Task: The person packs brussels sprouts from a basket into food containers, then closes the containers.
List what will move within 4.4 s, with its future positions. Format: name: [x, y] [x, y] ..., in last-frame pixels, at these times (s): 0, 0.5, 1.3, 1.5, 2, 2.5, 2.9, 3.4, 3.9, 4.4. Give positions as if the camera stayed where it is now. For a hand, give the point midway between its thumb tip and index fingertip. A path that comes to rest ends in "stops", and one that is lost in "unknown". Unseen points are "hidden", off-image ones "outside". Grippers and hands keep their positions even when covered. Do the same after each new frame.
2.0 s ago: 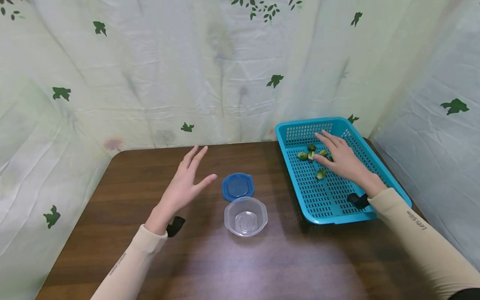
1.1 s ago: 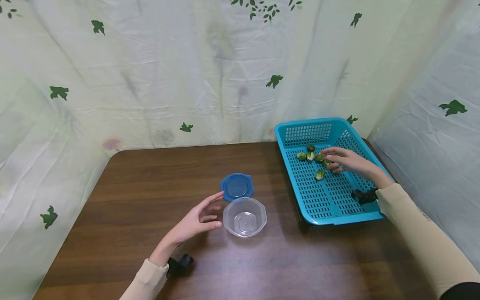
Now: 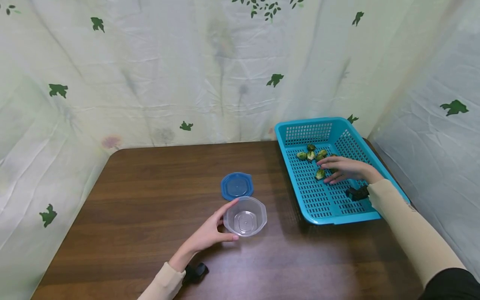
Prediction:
brussels sprout: [320, 174] [320, 174] [321, 170] [320, 169] [316, 168] [307, 170] [294, 177] [276, 190] [262, 203] [253, 212]
right hand: [314, 165] [312, 167] [313, 165] [313, 163] [308, 163] [299, 166] [286, 173] [268, 186] [253, 199] [244, 210]

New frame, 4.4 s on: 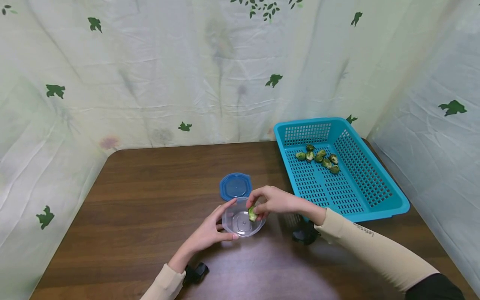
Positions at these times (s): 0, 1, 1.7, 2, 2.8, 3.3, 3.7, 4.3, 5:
brussels sprout: [252, 213] [239, 224] stops
right hand: [243, 211] [248, 206] [263, 190] [272, 182] [294, 165] [308, 159] [317, 157] [325, 159] [326, 162]

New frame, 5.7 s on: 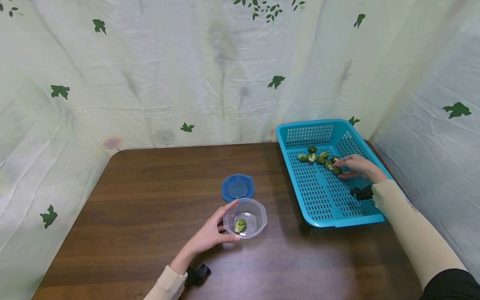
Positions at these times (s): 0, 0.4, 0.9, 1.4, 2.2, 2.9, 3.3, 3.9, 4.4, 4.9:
brussels sprout: [337, 171] [334, 167] [327, 165] [320, 165] [301, 174] [281, 190] [268, 203] [258, 217] [252, 224] [247, 225]
right hand: [329, 164] [325, 162] [319, 162] [313, 161] [295, 171] [275, 187] [262, 200] [249, 214] [245, 221] [248, 212]

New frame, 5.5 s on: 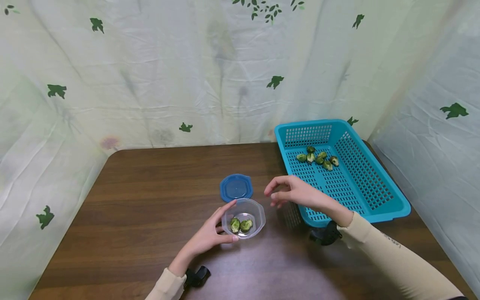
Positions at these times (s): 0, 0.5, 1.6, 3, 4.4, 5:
right hand: [261, 195] [276, 182] [299, 165] [318, 154] [318, 160] [319, 162]

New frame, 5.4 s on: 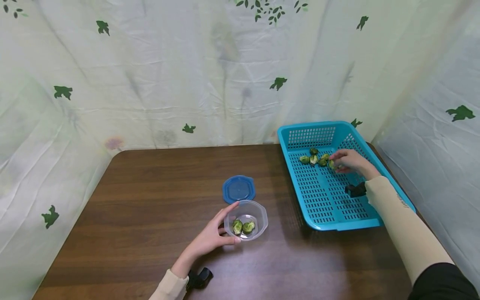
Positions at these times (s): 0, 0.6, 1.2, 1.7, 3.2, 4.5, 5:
brussels sprout: [332, 164] [325, 161] [319, 161] [311, 165] [275, 193] [257, 209] [243, 217]
right hand: [324, 161] [316, 157] [311, 157] [304, 161] [267, 189] [250, 208] [250, 209]

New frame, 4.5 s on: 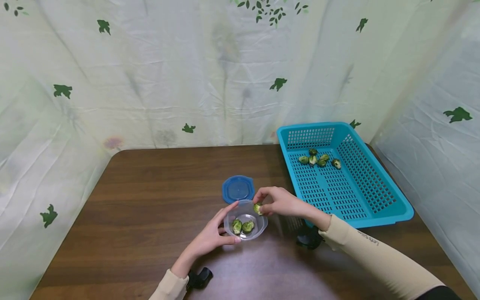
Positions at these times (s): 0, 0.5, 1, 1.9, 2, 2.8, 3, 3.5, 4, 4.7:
brussels sprout: [258, 208] [243, 217] stops
right hand: [250, 208] [250, 209] [256, 197] [284, 176] [289, 174] [307, 164] [310, 163] [314, 160] stops

